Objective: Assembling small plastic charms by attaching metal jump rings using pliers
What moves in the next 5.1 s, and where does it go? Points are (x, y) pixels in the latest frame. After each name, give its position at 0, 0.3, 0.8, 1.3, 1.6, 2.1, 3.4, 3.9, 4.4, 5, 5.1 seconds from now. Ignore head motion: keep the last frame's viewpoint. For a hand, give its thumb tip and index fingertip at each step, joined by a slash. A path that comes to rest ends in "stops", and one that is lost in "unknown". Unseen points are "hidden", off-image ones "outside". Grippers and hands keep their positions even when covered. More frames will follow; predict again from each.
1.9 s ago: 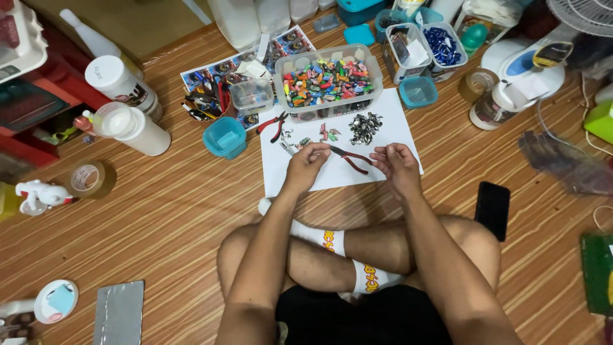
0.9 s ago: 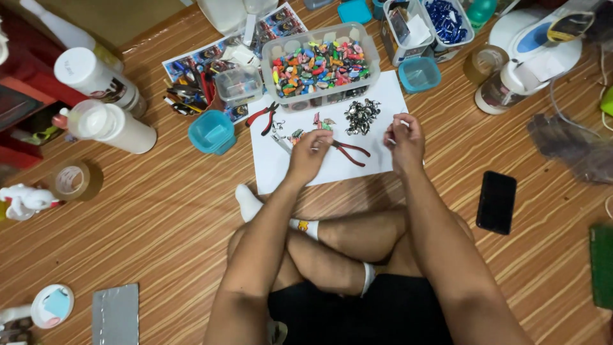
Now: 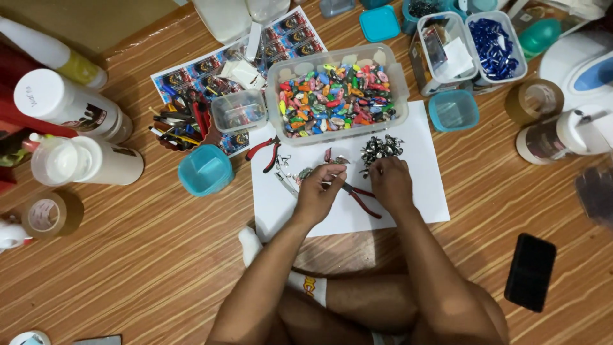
small metal clasp: (367, 172) (355, 172) (355, 180) (363, 173) (347, 176) (349, 182) (354, 174) stops
left hand: (346, 177)/(346, 169) (350, 174)/(354, 166) (350, 175)/(354, 167) (322, 160)/(324, 149) (344, 169)/(346, 164) (347, 174)/(346, 166) (339, 168)/(342, 159) (340, 169)/(343, 159) (339, 168)/(341, 158) (355, 187)/(345, 157) (356, 186)/(348, 157)
right hand: (374, 171)/(374, 170) (358, 177)/(357, 172) (358, 181)/(367, 170) (368, 171)/(373, 159) (351, 178)/(350, 176) (353, 182)/(355, 181) (400, 174)/(385, 174) (396, 175)/(383, 176) (392, 177)/(379, 177) (359, 180)/(350, 180) (359, 179)/(349, 177)

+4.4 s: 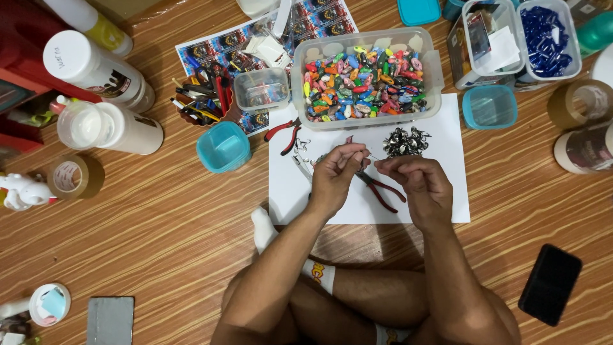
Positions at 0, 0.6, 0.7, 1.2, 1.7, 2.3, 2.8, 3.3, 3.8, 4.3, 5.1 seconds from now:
small metal clasp: (374, 162) (371, 164) (371, 165) (377, 162) (371, 171) (385, 162) (393, 163) (401, 162) stops
thin threading wire: (372, 158) (370, 162) (371, 162) (374, 158) (370, 168) (380, 159) (392, 158) (407, 131) (403, 129) (405, 131) (407, 133)
left hand: (360, 156)/(363, 145) (375, 177)/(368, 145) (376, 177)/(371, 145) (368, 162)/(369, 160) (368, 167)/(373, 170) (363, 159)/(363, 156) (386, 173)/(386, 166) (342, 112)/(330, 93) (349, 98)/(317, 87) (343, 95)/(334, 86) (337, 104)/(332, 96)
right hand: (418, 171)/(403, 170) (380, 171)/(371, 170) (381, 169)/(370, 167) (383, 166)/(382, 162) (376, 172)/(375, 167) (392, 163)/(389, 155) (418, 149)/(416, 146) (407, 144)/(406, 139) (406, 143)/(403, 137) (409, 142)/(405, 138) (412, 143)/(407, 138)

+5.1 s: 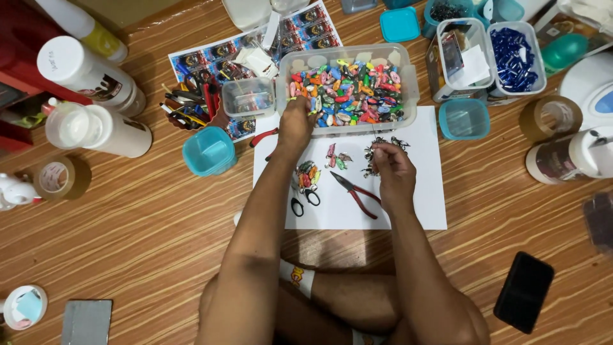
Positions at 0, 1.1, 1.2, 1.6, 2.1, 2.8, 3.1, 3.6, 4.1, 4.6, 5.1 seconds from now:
yellow plastic charm: (312, 104) (343, 165) (345, 163) (349, 163) (344, 165) (344, 171) (348, 170) (348, 166) (348, 164) (337, 164) (333, 163)
small metal clasp: (368, 172) (364, 173) (363, 176) (366, 184) (355, 193) (339, 204) (344, 202) (354, 197) (364, 192) (359, 202) hidden
thin threading wire: (374, 142) hidden hidden hidden hidden (395, 164) hidden hidden hidden hidden (348, 178)
left hand: (314, 117)/(309, 109) (343, 182)/(338, 152) (344, 180)/(338, 148) (347, 182)/(343, 149) (342, 173)/(338, 153) (337, 168)/(332, 159) (347, 171)/(345, 158) (349, 175)/(345, 153) (331, 161)/(343, 149) (335, 165)/(338, 146) (318, 160)/(334, 143)
right hand: (377, 151)/(373, 147) (384, 159)/(377, 150) (382, 162)/(376, 152) (377, 167)/(367, 158) (350, 180)/(357, 170) (360, 179)/(358, 183) (347, 186)/(360, 167) (354, 177)/(362, 168) (378, 173)/(364, 158) (370, 174)/(365, 164) (356, 189)/(358, 181)

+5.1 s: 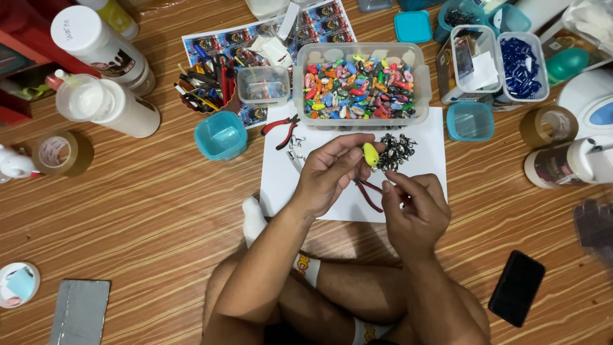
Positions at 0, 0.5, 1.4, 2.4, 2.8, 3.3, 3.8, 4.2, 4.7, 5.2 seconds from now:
yellow plastic charm: (371, 154) (368, 154) (380, 168) (377, 174) (374, 180) (368, 169) (374, 173) (375, 172) (376, 165) (363, 168)
thin threading wire: (382, 171) (377, 171) (384, 178) (380, 185) (377, 183) (372, 181) hidden hidden hidden hidden
left hand: (357, 150)/(372, 135) (354, 147)/(370, 135) (369, 158)/(384, 150) (369, 165)/(382, 158) (366, 171)/(374, 167) (358, 164)/(367, 156) (385, 179)/(371, 159) (385, 179)/(368, 158) (385, 169)/(376, 159) (366, 167)/(368, 162)
right hand: (389, 182)/(392, 173) (385, 183)/(386, 175) (385, 185)/(390, 176) (383, 187)/(386, 181) (379, 189)/(378, 185) (372, 188)/(376, 179) (374, 185)/(377, 182) (373, 185)/(376, 182) (386, 174)/(384, 163) (428, 164)/(431, 159)

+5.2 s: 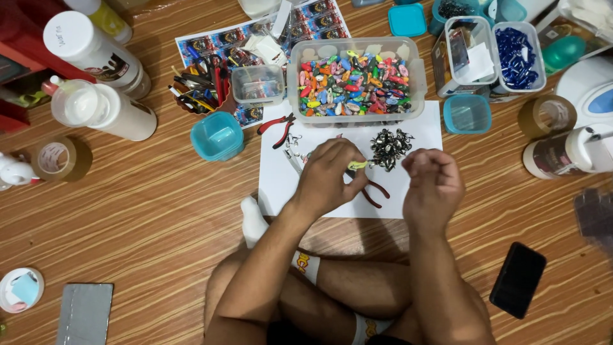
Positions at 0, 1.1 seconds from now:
yellow plastic charm: (357, 165) (366, 177)
small metal clasp: (371, 164) (383, 178)
left hand: (360, 163)/(361, 159) (378, 182)/(375, 175)
right hand: (423, 159)/(426, 154) (390, 178)/(389, 177)

